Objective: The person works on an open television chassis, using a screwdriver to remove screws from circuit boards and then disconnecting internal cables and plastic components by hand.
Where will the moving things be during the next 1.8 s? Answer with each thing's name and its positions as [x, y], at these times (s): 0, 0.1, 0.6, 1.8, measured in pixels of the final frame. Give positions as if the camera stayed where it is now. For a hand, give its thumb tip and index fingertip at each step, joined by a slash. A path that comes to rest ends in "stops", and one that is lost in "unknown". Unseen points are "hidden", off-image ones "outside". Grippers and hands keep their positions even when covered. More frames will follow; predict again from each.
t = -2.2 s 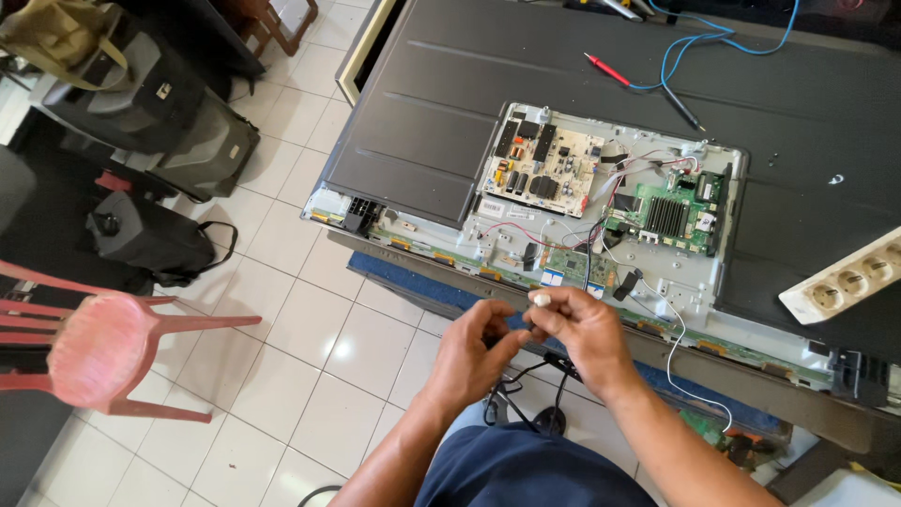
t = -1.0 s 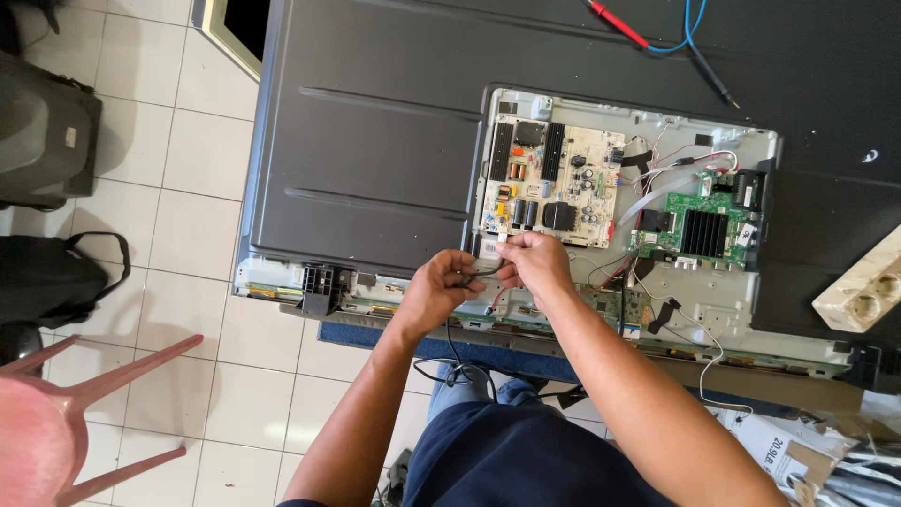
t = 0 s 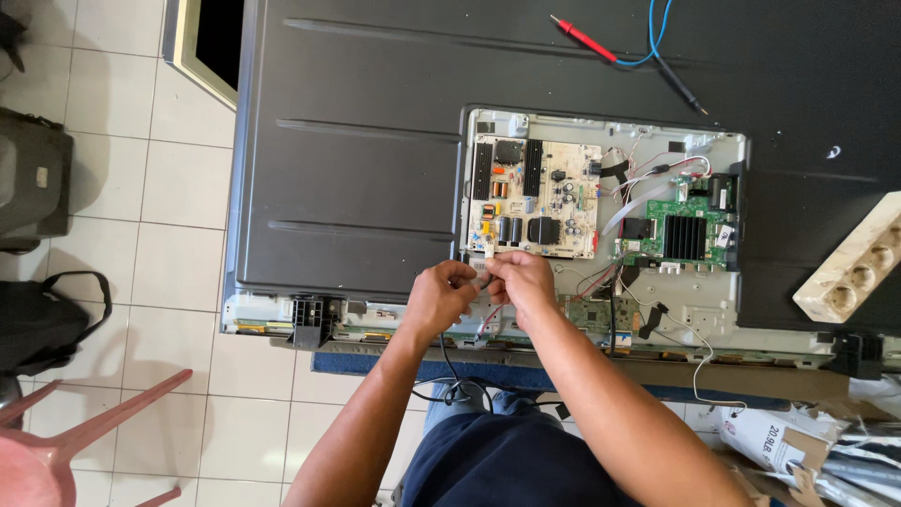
left hand: [477, 287]/[474, 277] [479, 286]/[477, 275] [487, 260]/[486, 260] [486, 259]/[487, 268]

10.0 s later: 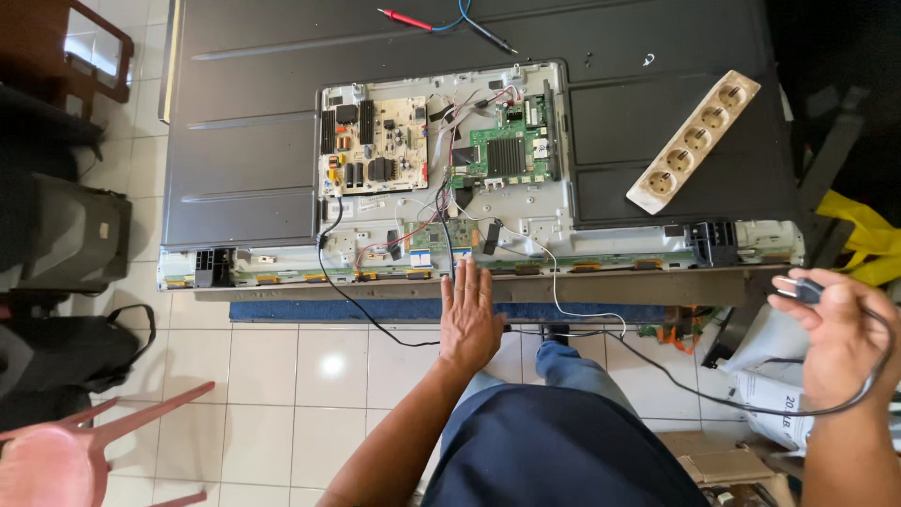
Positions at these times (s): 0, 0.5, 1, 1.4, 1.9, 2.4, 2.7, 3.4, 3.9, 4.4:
black power cord: [528, 334] [525, 317] [585, 313] [571, 316] [512, 327] [506, 329] [508, 328] [488, 328] [488, 327] [406, 348]
black plastic TV button module: [474, 333] [474, 333] [474, 333] [474, 333] [467, 334] [470, 337] [462, 335] [451, 373] [404, 359] [441, 317]
left hand: [506, 315]/[485, 267] [501, 319]/[484, 286] [557, 321]/[549, 313] [550, 330]/[542, 323] [484, 350]/[480, 341] [467, 338]/[451, 341] [468, 330]/[470, 332] [437, 356]/[446, 359] [370, 363]/[392, 328] [431, 294]/[420, 299]
right hand: [849, 285]/[822, 276] [734, 191]/[734, 176] [705, 162]/[708, 147] [689, 157]/[684, 147] [678, 173]/[675, 166] [678, 171]/[680, 155] [684, 171]/[683, 154] [679, 173]/[677, 158] stops

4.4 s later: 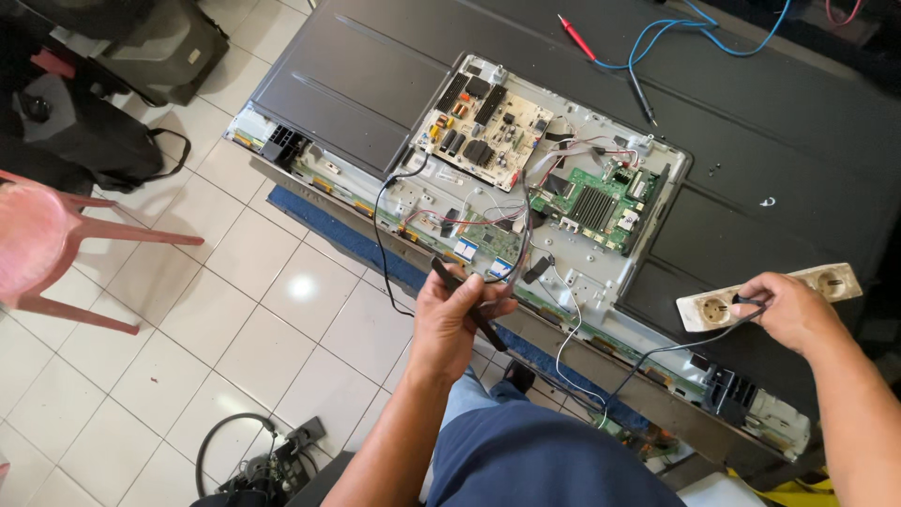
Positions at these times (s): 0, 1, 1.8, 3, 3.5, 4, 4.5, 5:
black power cord: [405, 313] [412, 316] [411, 316] [448, 314] stops
black plastic TV button module: [469, 304] [543, 278] [530, 284] [561, 279] [561, 282] [561, 287] [556, 300] [559, 304]
cream power strip: [769, 297] [768, 297] [768, 297] [795, 295] stops
left hand: [478, 279]/[463, 278] [534, 275]/[543, 232] [533, 272]/[519, 249] [558, 272]/[543, 254] [560, 275]/[545, 259] [560, 278]/[546, 262] [548, 292]/[534, 282] [549, 300]/[534, 291]
right hand: [735, 310]/[741, 299] [730, 308]/[739, 298] [738, 313]/[740, 297] [583, 333]/[596, 310] [586, 337]/[597, 317] [586, 342]/[596, 319] [587, 345]/[594, 320] [597, 338]/[603, 314]

